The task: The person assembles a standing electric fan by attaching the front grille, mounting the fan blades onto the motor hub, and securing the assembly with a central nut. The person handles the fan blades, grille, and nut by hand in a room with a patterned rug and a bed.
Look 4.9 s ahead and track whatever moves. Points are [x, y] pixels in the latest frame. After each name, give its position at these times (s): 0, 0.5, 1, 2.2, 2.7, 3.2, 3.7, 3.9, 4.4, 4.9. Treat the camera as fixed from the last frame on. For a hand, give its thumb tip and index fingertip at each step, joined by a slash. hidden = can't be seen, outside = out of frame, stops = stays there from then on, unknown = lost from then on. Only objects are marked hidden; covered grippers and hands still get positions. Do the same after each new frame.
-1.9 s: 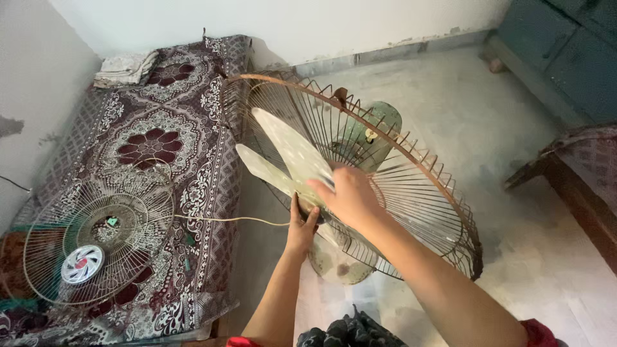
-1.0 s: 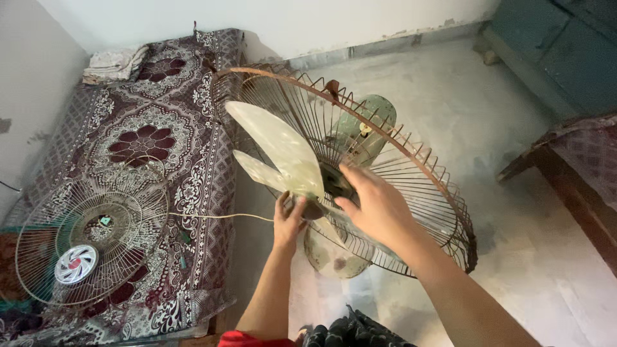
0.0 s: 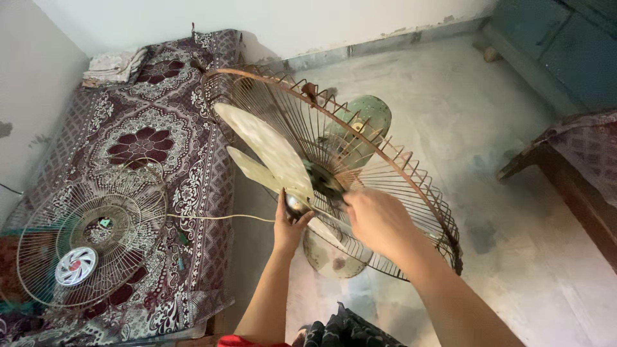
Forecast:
pale green fan blade assembly: [300, 193] [294, 191] [296, 193] [299, 200] [298, 199] [295, 198] [292, 199] [300, 197] [295, 196] [310, 170]
green standing fan with rusty rear grille: [335, 164] [335, 165] [332, 165] [332, 170] [327, 171] [325, 174] [321, 173] [323, 173] [322, 173] [358, 167]
left hand: [313, 214]/[283, 189] [298, 209]/[281, 195] [294, 207]/[284, 195] [285, 199]/[281, 191] [284, 198]/[281, 191] [250, 205]/[256, 208] [251, 204]/[262, 204] [237, 210]/[250, 217] [269, 200]/[276, 197] [272, 224]/[243, 209]
right hand: [346, 208]/[349, 206] [299, 166]/[303, 160] [319, 179]/[308, 148] [354, 239]/[342, 223] [360, 246]/[356, 245] [357, 244]/[356, 247] [355, 242]/[356, 244] [355, 242]/[357, 245] [358, 241]/[353, 233] [294, 253]/[275, 219]

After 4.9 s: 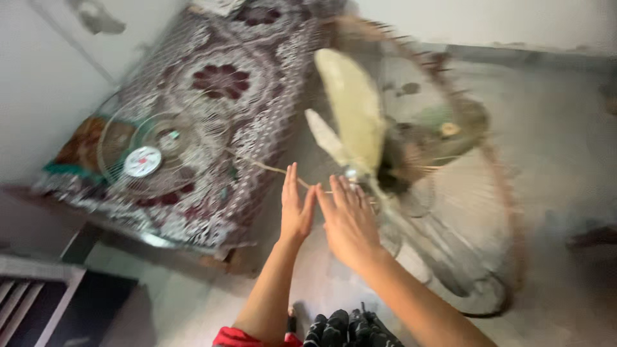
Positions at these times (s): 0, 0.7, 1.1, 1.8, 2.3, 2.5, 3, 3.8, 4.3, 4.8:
pale green fan blade assembly: [364, 173] [364, 173] [364, 173] [364, 173] [364, 173] [364, 173] [364, 173] [352, 162] stops
small metal bolt: hidden hidden hidden [235, 179] [232, 158] [257, 149] [389, 172] [368, 170] hidden hidden
left hand: [315, 190]/[293, 165] [195, 203]/[172, 176] [200, 197]/[186, 172] [222, 192]/[216, 175] [221, 168]/[213, 144] [235, 162]/[231, 131] [332, 179]/[331, 135] [356, 182]/[334, 135] stops
right hand: [327, 222]/[322, 185] [236, 213]/[232, 185] [240, 194]/[239, 178] [236, 183]/[235, 180] [232, 160]/[234, 157] [253, 149]/[256, 146] [382, 173]/[388, 169] [366, 174]/[368, 170] [364, 176]/[362, 167] [364, 176]/[361, 170]

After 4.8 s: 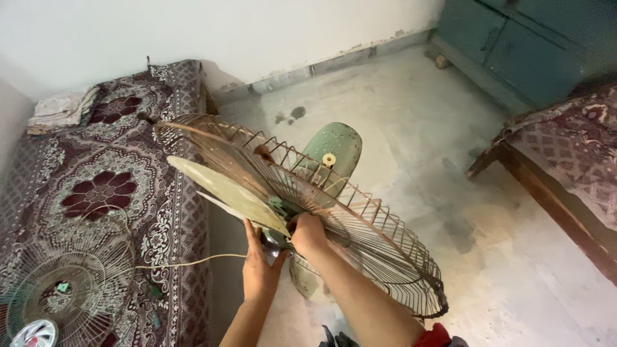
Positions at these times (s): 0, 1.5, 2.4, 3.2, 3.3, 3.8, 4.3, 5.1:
left hand: [286, 253]/[240, 220] [287, 254]/[243, 220] [287, 252]/[241, 218] [287, 252]/[240, 218] [288, 251]/[245, 219] [284, 252]/[253, 231] [283, 252]/[253, 231] [284, 250]/[250, 227]

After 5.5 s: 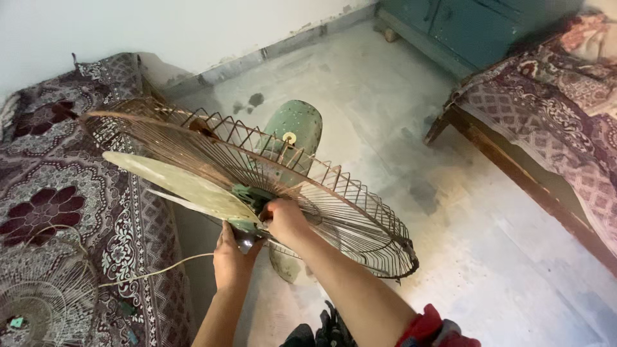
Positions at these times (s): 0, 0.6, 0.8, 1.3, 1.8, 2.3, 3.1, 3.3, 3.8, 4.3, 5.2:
left hand: [265, 240]/[223, 220] [267, 244]/[227, 220] [267, 243]/[227, 219] [267, 242]/[228, 219] [267, 242]/[229, 220] [267, 243]/[228, 220] [267, 244]/[227, 220] [267, 244]/[227, 220] [266, 244]/[228, 220] [266, 244]/[224, 220] [265, 217]/[219, 182]

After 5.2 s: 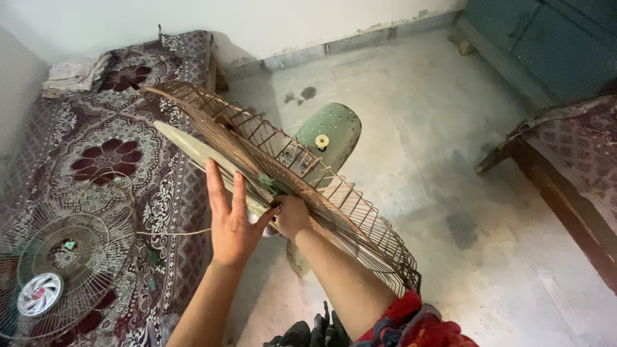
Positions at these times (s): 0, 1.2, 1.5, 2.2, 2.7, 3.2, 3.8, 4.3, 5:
small metal bolt: hidden hidden hidden hidden hidden [284, 213] [238, 209] [259, 243] [281, 214]
left hand: [277, 208]/[239, 167] [264, 223]/[237, 191] [266, 221]/[239, 190] [264, 223]/[240, 190] [274, 228]/[238, 194] [270, 230]/[237, 198] [267, 221]/[248, 198] [276, 230]/[243, 199] [269, 231]/[237, 200]
right hand: [277, 208]/[272, 210] [279, 214]/[275, 210] [281, 215]/[277, 209] [282, 215]/[270, 206] [287, 217]/[285, 210] [283, 217]/[285, 213] [249, 218]/[239, 211] [263, 258]/[260, 239] [283, 221]/[284, 215]

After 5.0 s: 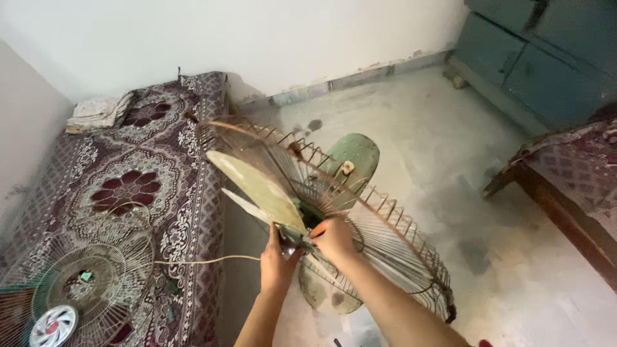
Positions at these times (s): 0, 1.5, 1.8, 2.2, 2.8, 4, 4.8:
right hand: [312, 241]/[313, 235] [311, 240]/[301, 233] [308, 237]/[301, 234] [309, 239]/[303, 236] [309, 236]/[302, 234] [308, 242]/[299, 234] [311, 241]/[304, 236]

